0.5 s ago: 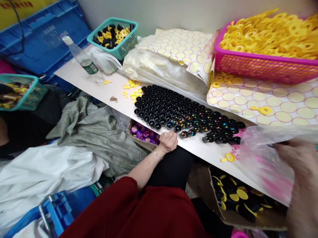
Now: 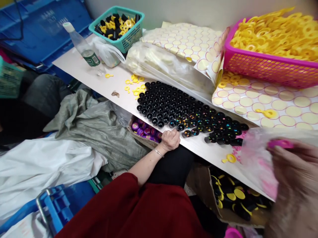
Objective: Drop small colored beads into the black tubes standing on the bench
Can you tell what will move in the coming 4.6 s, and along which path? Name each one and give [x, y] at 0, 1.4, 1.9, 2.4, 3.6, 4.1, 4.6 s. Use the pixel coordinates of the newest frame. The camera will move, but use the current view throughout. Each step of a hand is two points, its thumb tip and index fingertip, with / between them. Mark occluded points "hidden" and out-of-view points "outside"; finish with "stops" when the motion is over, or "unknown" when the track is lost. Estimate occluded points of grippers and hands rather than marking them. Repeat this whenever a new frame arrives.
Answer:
small pink plastic scoop: [281, 144] [263, 134] hidden hidden [246, 112] [274, 131] [298, 147]
left hand: [178, 136]/[179, 132] [178, 137]/[179, 132] [178, 136]/[178, 132] [178, 136]/[179, 132] [177, 136]/[179, 132] [147, 122]/[145, 119] [132, 106]/[131, 102]
right hand: [269, 144]/[280, 142] [253, 136]/[261, 131] unknown

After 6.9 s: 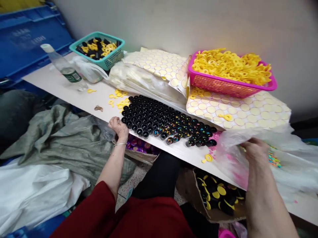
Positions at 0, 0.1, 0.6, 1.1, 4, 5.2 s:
small pink plastic scoop: [249, 140] [255, 143] [189, 120] [180, 119] [215, 128] [262, 140]
right hand: [238, 135]/[243, 138] [247, 138]/[257, 143] [186, 122]/[190, 119] [179, 119]/[178, 118] [215, 131]/[219, 128] [250, 139]/[261, 140]

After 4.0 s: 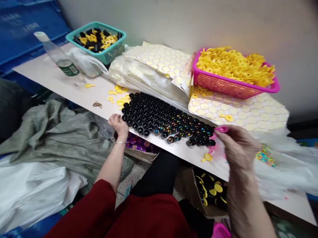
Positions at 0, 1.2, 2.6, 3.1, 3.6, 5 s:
small pink plastic scoop: [222, 130] [268, 143] [224, 124] [235, 129] [246, 135] hidden
left hand: [121, 117]/[123, 116] [121, 118]/[123, 116] [121, 117]/[123, 116] [171, 138]/[172, 134] [153, 132]/[154, 129] unknown
right hand: [221, 132]/[225, 130] [256, 142]/[267, 143] [218, 126]/[220, 122] unknown

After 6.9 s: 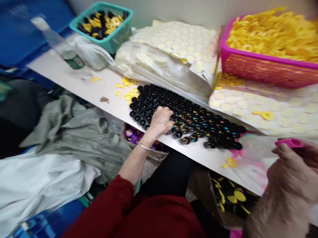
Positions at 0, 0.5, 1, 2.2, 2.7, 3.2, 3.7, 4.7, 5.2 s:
small pink plastic scoop: [289, 143] [289, 145] [289, 146] [313, 159] [276, 147] [301, 157] [174, 120] hidden hidden
left hand: [170, 121]/[171, 119] [195, 126]/[194, 125] [186, 124]/[186, 123] [235, 144]/[231, 128] [258, 154]/[263, 143] [223, 192]/[211, 186] [217, 186]/[212, 183] [152, 135]/[150, 131] [159, 134]/[156, 128]

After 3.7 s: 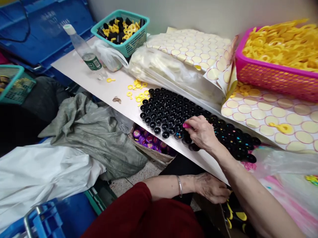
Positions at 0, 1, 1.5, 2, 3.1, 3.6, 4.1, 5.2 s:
small pink plastic scoop: [186, 126] hidden hidden [226, 137] [309, 175] [279, 166] [241, 154] [304, 173]
left hand: [226, 199]/[220, 195] [163, 138]/[161, 134] [169, 138]/[167, 131] [171, 138]/[169, 130] [173, 138]/[170, 131] [177, 139]/[173, 132] stops

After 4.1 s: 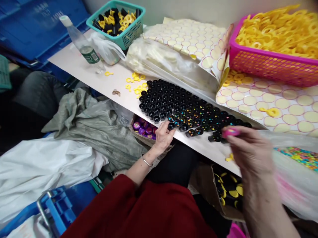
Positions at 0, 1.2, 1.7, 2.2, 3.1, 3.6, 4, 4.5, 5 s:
small pink plastic scoop: [231, 133] [288, 151] hidden hidden hidden [305, 150] [282, 142] outside [200, 102]
right hand: [226, 135]/[230, 129] [282, 147]/[287, 151] unknown

